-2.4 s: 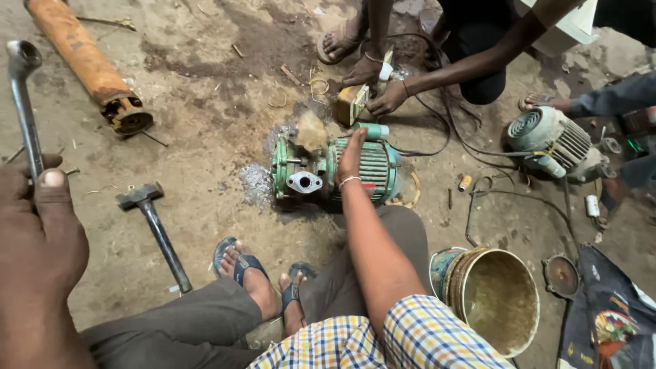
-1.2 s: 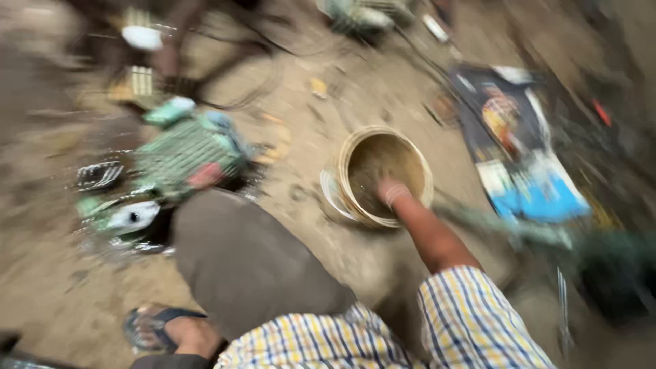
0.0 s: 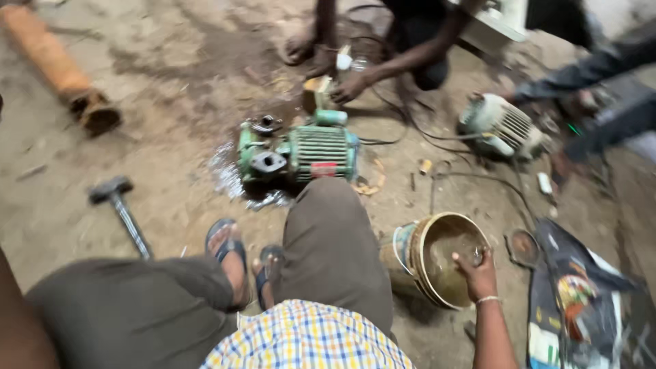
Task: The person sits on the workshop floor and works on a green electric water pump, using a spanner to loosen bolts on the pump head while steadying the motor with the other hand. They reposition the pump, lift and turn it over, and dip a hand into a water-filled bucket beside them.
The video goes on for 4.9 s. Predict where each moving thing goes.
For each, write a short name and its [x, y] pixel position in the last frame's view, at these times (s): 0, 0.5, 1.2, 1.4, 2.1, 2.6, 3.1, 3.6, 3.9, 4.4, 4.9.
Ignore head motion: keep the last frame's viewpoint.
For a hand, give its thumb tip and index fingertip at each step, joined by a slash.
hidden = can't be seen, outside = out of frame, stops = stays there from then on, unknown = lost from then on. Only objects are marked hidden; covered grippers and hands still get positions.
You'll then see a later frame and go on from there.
metal ring spanner: hidden hidden hidden [83, 55] [105, 60] [106, 61] [111, 67] [114, 70] [116, 71] [121, 76] [122, 85]
clear drinking glass: [469, 254] [467, 166] [307, 176] [308, 174] [297, 174] stops
left hand: [38, 84]/[55, 79] [75, 46]/[91, 46] [88, 49]/[97, 56] [96, 55]/[104, 66] [110, 80]/[111, 79] [111, 85]/[109, 84] [113, 91]/[111, 90] [117, 93]/[113, 91] [118, 96]/[114, 97] [123, 100]/[114, 98] [125, 105]/[118, 101]
right hand: [453, 255]/[471, 244] [449, 183]/[465, 156] [299, 183]/[308, 161] stops

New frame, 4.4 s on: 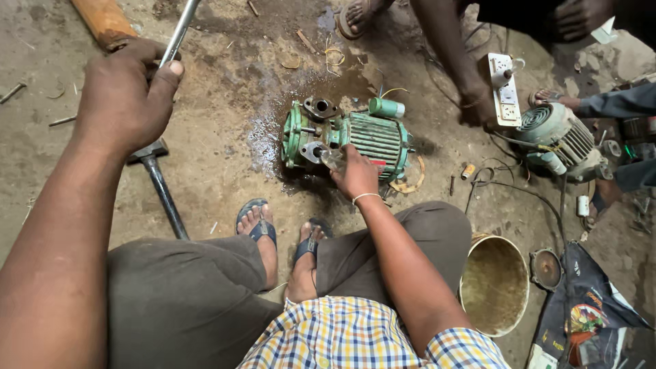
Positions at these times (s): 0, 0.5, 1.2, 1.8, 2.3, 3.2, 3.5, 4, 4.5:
metal ring spanner: [177, 37] [177, 48] [181, 54] [183, 58] [186, 59] [189, 60] [190, 59] [191, 61] [186, 63]
left hand: [178, 67]/[166, 61] [179, 73]/[169, 65] [183, 76]/[171, 67] [185, 78]/[172, 66] [188, 81]/[172, 69] [188, 82]/[174, 66] [190, 83]/[176, 66] [192, 82]/[177, 67] [187, 84]/[172, 70]

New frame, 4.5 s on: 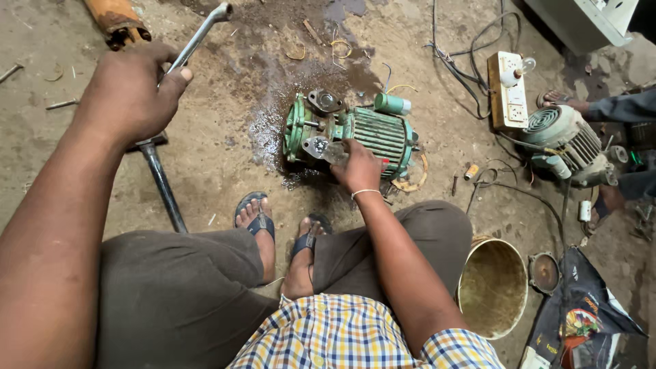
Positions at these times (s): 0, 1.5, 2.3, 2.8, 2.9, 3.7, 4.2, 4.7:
metal ring spanner: [188, 50] [189, 53] [188, 55] [187, 50] [185, 52] [260, 163] [254, 170] [251, 185]
clear drinking glass: [336, 154] [332, 152] [332, 152] [379, 164] [421, 165] hidden hidden hidden
left hand: [188, 73]/[173, 57] [188, 78]/[172, 63] [188, 78]/[171, 62] [183, 78]/[169, 64] [181, 79]/[168, 64] [256, 174]/[256, 163] [249, 179]/[246, 169] [245, 189]/[248, 183]
right hand: [334, 167]/[344, 143] [336, 166]/[339, 141] [336, 164]/[338, 141] [379, 153]/[403, 136] [428, 163]/[457, 149] [453, 282]/[477, 286] [448, 281]/[470, 279] [461, 280]/[474, 278]

